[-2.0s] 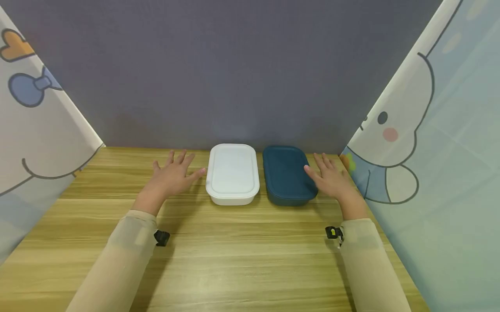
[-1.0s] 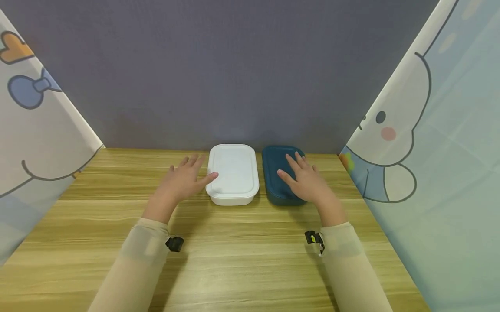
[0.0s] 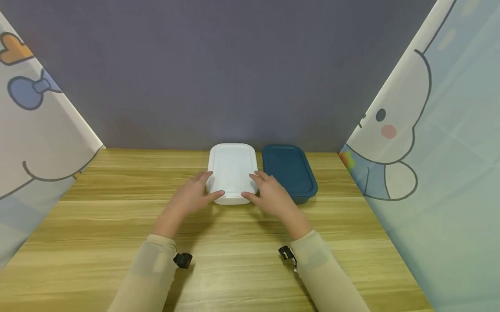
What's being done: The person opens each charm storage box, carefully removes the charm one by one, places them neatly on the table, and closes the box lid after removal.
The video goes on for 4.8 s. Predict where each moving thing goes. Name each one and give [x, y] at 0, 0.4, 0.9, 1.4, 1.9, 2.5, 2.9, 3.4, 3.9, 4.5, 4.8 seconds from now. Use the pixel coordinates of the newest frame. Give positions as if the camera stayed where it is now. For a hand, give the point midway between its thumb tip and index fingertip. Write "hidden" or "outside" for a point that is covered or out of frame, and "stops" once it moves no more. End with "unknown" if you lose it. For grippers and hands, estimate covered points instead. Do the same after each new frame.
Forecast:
white plastic lid: [233, 169] [233, 169] [233, 170] [234, 169] [234, 161] [233, 151] [236, 151] [235, 152] [221, 148] [213, 142] [221, 145]
left hand: [213, 183] [213, 187] [216, 187] [215, 186] [214, 178] [212, 172] [214, 173] [222, 173] [227, 163] [222, 155] [213, 156]
right hand: [245, 187] [247, 191] [248, 192] [248, 191] [250, 183] [255, 170] [262, 165] [257, 165] [242, 169] [229, 173] [229, 175]

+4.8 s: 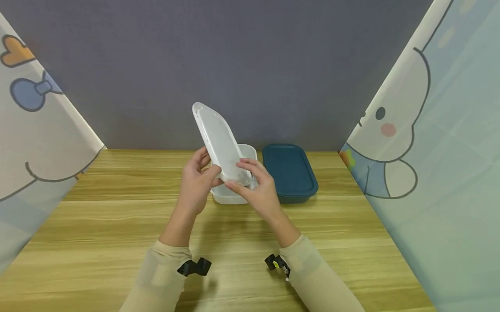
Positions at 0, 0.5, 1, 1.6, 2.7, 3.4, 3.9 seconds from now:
white plastic lid: [221, 145] [222, 144] [224, 148] [208, 157] [169, 184] [169, 194] [163, 195]
left hand: [213, 155] [197, 151] [198, 156] [185, 175] [143, 206] [140, 215] [133, 217]
right hand: [230, 174] [244, 167] [242, 168] [223, 176] [179, 209] [181, 218] [177, 217]

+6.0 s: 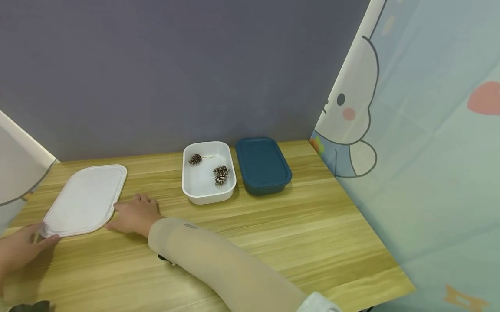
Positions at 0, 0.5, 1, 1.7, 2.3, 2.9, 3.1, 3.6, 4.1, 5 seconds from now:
right hand: [98, 219] [96, 219] [95, 214] [129, 175] [191, 166] [231, 159] [240, 158] [267, 159] [281, 160] [285, 172]

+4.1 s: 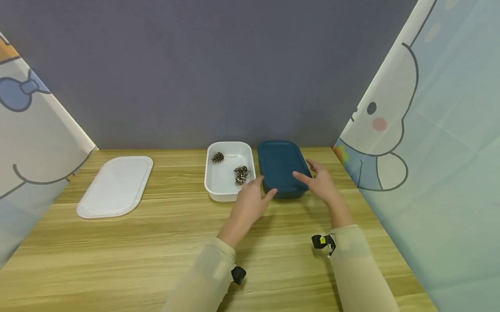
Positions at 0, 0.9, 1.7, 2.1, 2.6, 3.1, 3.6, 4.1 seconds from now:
dark teal plastic lid: [284, 166] [284, 166] [285, 165] [286, 166] [288, 163] [289, 155] [284, 148] [277, 147]
right hand: [303, 166] [305, 178] stops

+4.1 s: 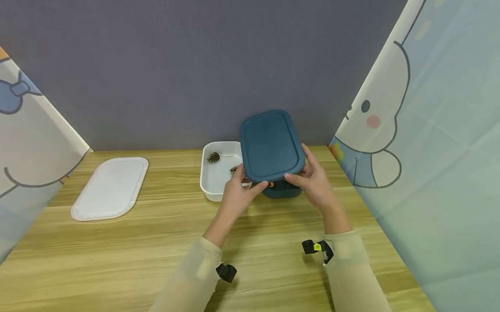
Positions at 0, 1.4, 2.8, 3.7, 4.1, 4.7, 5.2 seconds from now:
dark teal plastic lid: [272, 146] [241, 142] [237, 148] [220, 158] [208, 162] [191, 168] [179, 175]
left hand: [258, 171] [250, 157] [214, 152] [199, 172] [185, 179] [165, 190] [151, 199]
right hand: [296, 159] [260, 168] [258, 166] [240, 170] [225, 172] [204, 176] [187, 185]

